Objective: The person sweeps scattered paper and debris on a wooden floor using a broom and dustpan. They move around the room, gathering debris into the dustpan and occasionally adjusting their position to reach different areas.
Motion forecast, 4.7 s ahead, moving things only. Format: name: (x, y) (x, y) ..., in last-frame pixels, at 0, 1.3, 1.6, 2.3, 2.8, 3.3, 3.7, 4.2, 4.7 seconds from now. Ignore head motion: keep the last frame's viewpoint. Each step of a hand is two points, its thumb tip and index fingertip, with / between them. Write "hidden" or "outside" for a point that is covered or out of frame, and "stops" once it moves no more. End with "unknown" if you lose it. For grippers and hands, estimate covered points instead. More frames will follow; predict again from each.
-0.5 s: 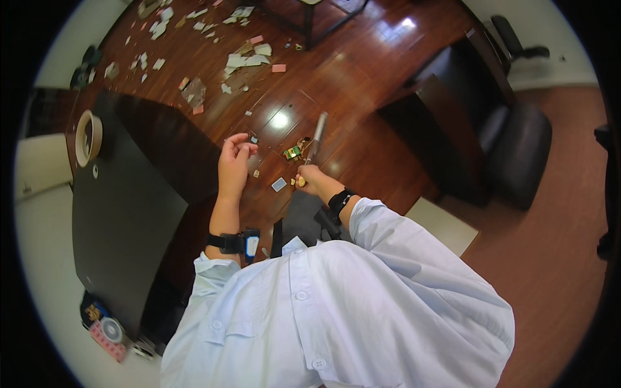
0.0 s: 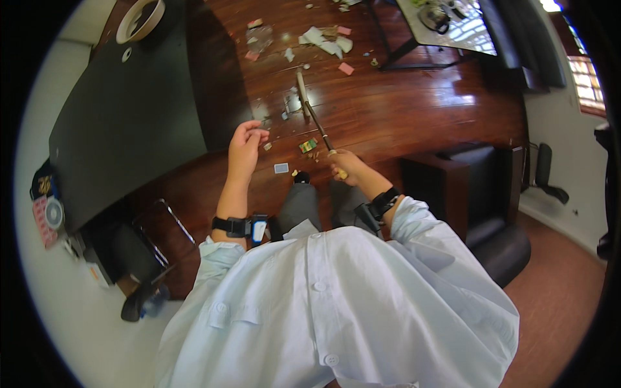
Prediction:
small broom with yellow-tipped handle: (314, 118) (310, 162) (308, 130) (339, 145) (311, 46) (303, 85) (295, 37) (325, 35) (369, 78)
small green and yellow box: (308, 145) (308, 145) (308, 145) (308, 145) (310, 49) outside stops
blue playing card: (281, 168) hidden (280, 130) (274, 42) stops
left hand: (257, 131)/(260, 123) (270, 225)/(271, 216) (278, 232)/(278, 224) (293, 179)/(291, 172) (288, 103)/(283, 98) (281, 75)/(278, 72) (283, 66)/(281, 62) (301, 48)/(299, 44) (320, 45)/(319, 40)
right hand: (329, 157)/(330, 156) (335, 147)/(337, 146) (334, 134)/(335, 135) (361, 125)/(360, 123) (336, 54)/(340, 56) (321, 72)/(324, 71) (318, 22)/(319, 23) (359, 40)/(357, 40) (393, 65)/(390, 65)

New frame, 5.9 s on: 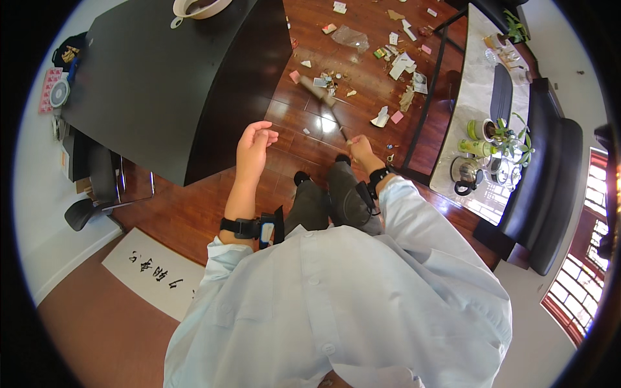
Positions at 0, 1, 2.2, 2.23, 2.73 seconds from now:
small broom with yellow-tipped handle: (334, 115) (337, 165) (346, 161) (347, 154) (354, 130)
left hand: (265, 131)/(271, 125) (292, 117)/(295, 111) (311, 200)/(313, 191) (310, 200)/(311, 191) (320, 152)/(322, 144)
right hand: (350, 140)/(354, 140) (360, 159)/(361, 160) (363, 169)/(367, 170) (363, 163)/(365, 165) (372, 144)/(373, 147)

